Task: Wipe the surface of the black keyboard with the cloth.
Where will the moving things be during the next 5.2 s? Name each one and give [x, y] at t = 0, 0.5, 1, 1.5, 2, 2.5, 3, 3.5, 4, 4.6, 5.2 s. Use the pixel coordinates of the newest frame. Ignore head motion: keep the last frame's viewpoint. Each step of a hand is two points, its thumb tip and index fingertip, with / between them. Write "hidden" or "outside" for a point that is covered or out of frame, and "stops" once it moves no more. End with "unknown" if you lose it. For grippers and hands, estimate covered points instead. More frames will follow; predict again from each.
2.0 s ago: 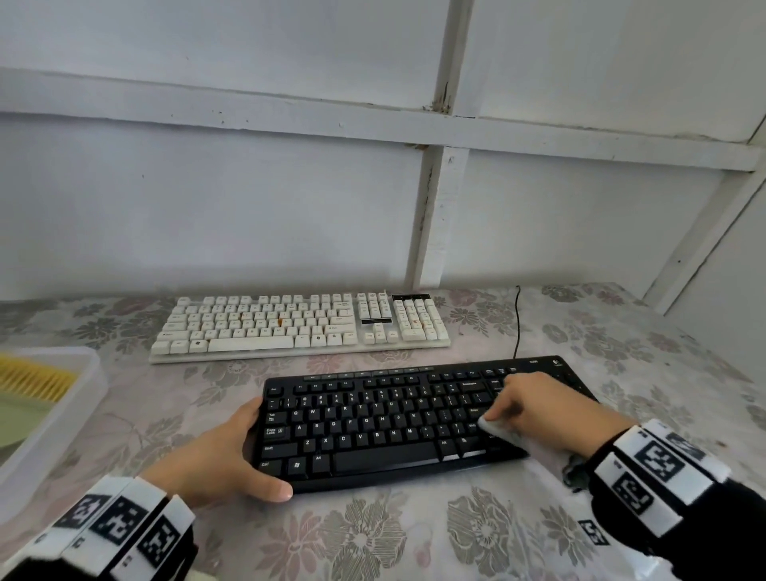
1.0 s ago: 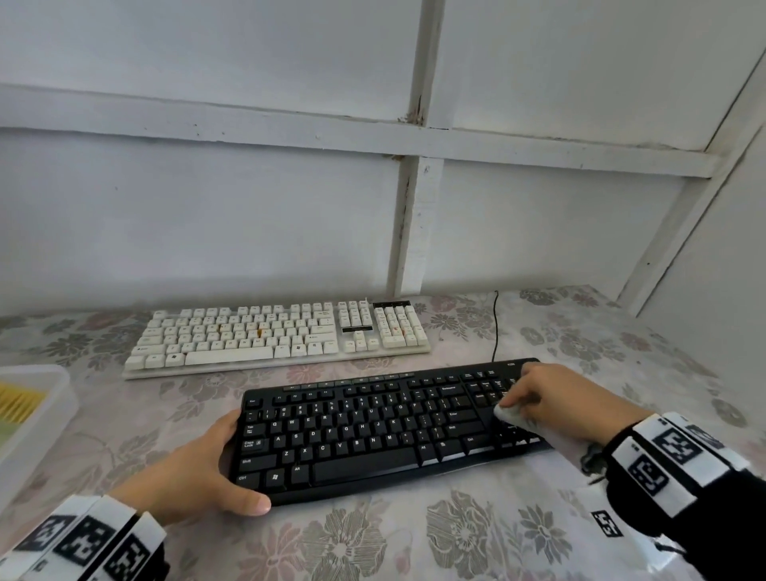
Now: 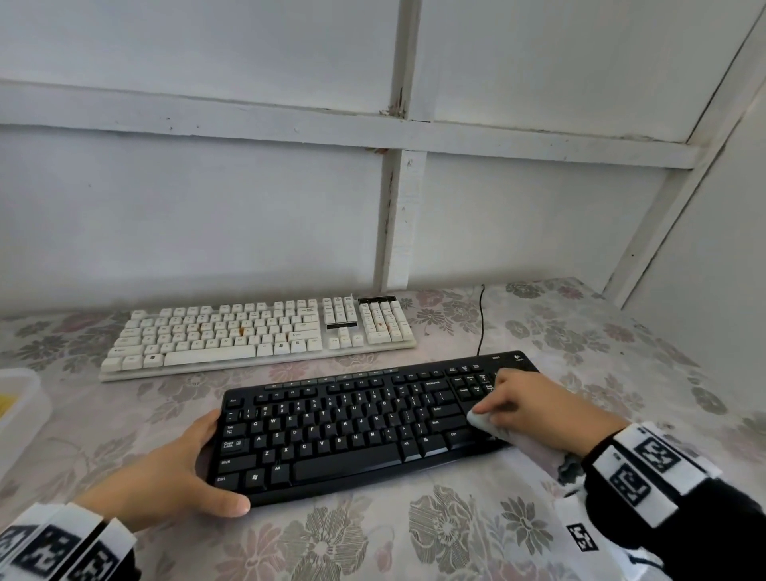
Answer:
grey cloth: [517, 441] [567, 404] [529, 436] [529, 418] [229, 490] [333, 474] [383, 467] [286, 481] [460, 457] [530, 451] [468, 468]
left hand: [240, 531]/[245, 406] [243, 529]/[248, 409] [243, 527]/[247, 409] [250, 517]/[245, 407] [230, 536]/[244, 405] [225, 531]/[230, 402] [232, 535]/[230, 403] [229, 513]/[232, 402] [226, 537]/[231, 407] [230, 533]/[232, 407] [220, 541]/[238, 404]
right hand: [484, 412]/[466, 407] [573, 398]/[550, 397] [489, 408]/[480, 407] [491, 389]/[481, 385] [228, 469]/[213, 465] [320, 445]/[321, 454] [333, 433]/[313, 418] [273, 457]/[257, 458] [423, 430]/[399, 419] [517, 427]/[498, 434] [445, 440]/[438, 446]

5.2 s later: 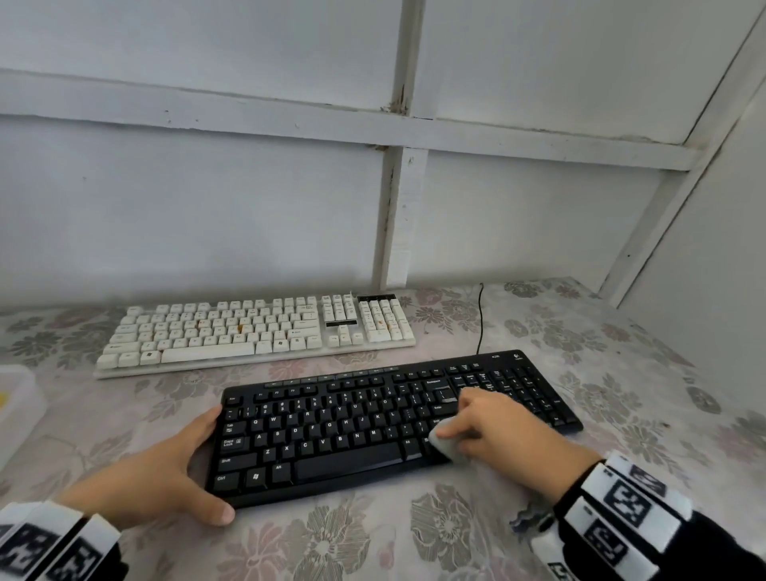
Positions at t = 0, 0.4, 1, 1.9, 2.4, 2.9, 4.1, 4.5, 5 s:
grey cloth: [469, 467] [559, 442] [590, 436] [538, 375] [578, 428] [606, 445] [64, 424] outside outside
green brush with yellow bristles: [4, 400] [4, 400] [4, 400] [4, 400] [4, 400] [4, 400] [4, 400] outside outside
left hand: [222, 542]/[237, 402] [223, 540]/[235, 401] [224, 542]/[238, 404] [236, 528]/[240, 401] [231, 536]/[238, 407] [240, 530]/[238, 406] outside outside outside
right hand: [446, 439]/[439, 445] [533, 409]/[513, 413] [567, 411]/[558, 416] [521, 357]/[526, 367] [562, 399]/[558, 397] [587, 431]/[583, 441] outside outside outside

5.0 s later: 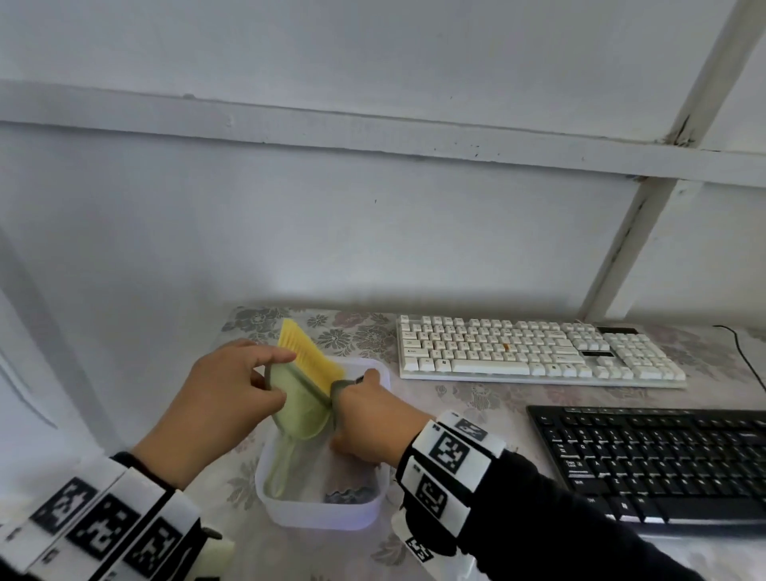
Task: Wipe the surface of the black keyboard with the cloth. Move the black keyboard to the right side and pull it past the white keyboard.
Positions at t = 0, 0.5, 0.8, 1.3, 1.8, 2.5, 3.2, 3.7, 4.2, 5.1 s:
black keyboard: [712, 461] [712, 461] [712, 461] [712, 461] [712, 461] [731, 472] outside outside outside [744, 362]
green brush with yellow bristles: [302, 389] [314, 380] [309, 396] [313, 401] [334, 389] stops
left hand: [280, 392]/[303, 353] [291, 379]/[312, 343] [274, 410]/[296, 376] [355, 410]/[356, 368] [594, 444]/[598, 391] [709, 562]/[560, 420] outside/[647, 421] outside/[721, 392] [755, 413]/[695, 355] [750, 383]/[693, 342]
right hand: [346, 422]/[349, 419] [350, 447]/[365, 417] [350, 475]/[364, 410] [490, 463]/[489, 403] outside outside outside outside outside outside

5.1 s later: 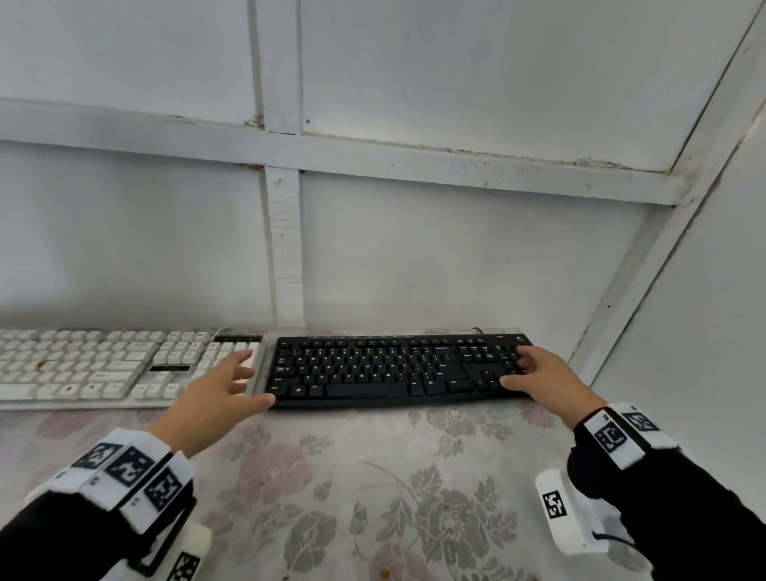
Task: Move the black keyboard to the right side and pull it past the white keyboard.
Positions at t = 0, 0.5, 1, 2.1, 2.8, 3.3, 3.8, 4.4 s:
black keyboard: [403, 368] [431, 364] stops
white keyboard: [90, 367] [90, 367] [95, 371] [79, 396] [39, 474] [77, 507] [78, 518] [139, 517]
left hand: [272, 399]/[251, 351] [7, 432]/outside outside outside outside outside outside outside
right hand: [499, 382]/[511, 351] [242, 387]/[284, 345] [191, 406]/[210, 369] [180, 430]/[216, 394] [183, 525]/[203, 477] outside/[252, 534] outside/[237, 510] outside

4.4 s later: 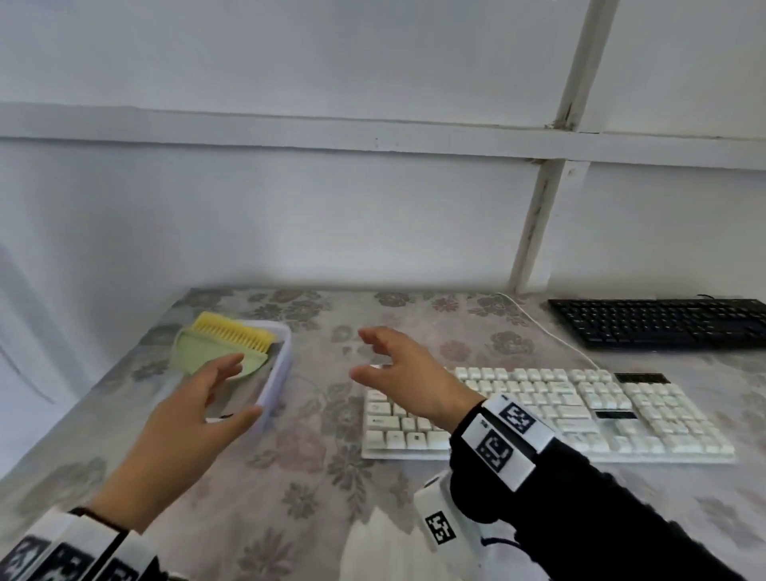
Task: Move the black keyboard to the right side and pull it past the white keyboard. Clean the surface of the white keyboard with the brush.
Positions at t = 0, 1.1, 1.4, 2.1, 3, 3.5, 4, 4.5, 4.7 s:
white keyboard: [545, 413] [545, 413] [545, 413] [511, 411] [489, 411] [489, 404] [487, 398] stops
green brush with yellow bristles: [219, 347] [220, 323] [314, 296] [654, 379] [663, 392] [670, 382] [671, 378] [676, 379] [722, 373]
left hand: [261, 406]/[246, 352] [167, 408]/[184, 324] [234, 409]/[239, 314] [431, 466]/[386, 368] [398, 477]/[383, 416] [383, 462]/[363, 384] [391, 446]/[373, 363] [385, 451]/[360, 368] [386, 456]/[360, 367]
right hand: [345, 365]/[354, 325] [210, 340]/[200, 331] [314, 292]/[313, 285] [702, 362]/[723, 360] [712, 379]/[729, 381] [718, 371]/[732, 374] [719, 371]/[736, 373] [727, 371]/[739, 371] outside

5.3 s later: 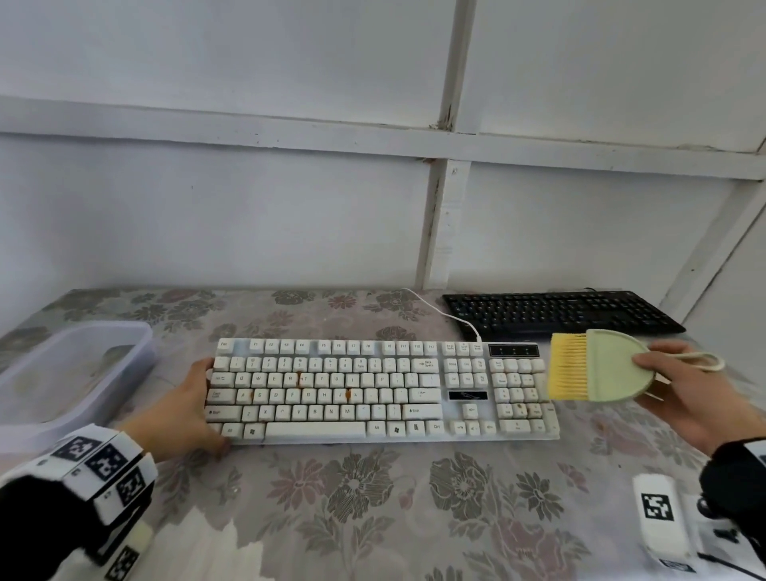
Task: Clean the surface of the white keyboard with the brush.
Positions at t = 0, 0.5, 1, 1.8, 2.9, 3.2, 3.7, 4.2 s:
green brush with yellow bristles: [602, 365] [596, 345] [589, 387] [585, 378] [577, 363] [565, 396] [566, 402] [555, 361]
right hand: [633, 359]/[649, 347] [624, 329]/[619, 301] [615, 373]/[604, 346] [613, 371]/[599, 336] [600, 348]/[578, 316] [584, 388]/[561, 355] [581, 396]/[558, 361] [576, 350]/[556, 314]

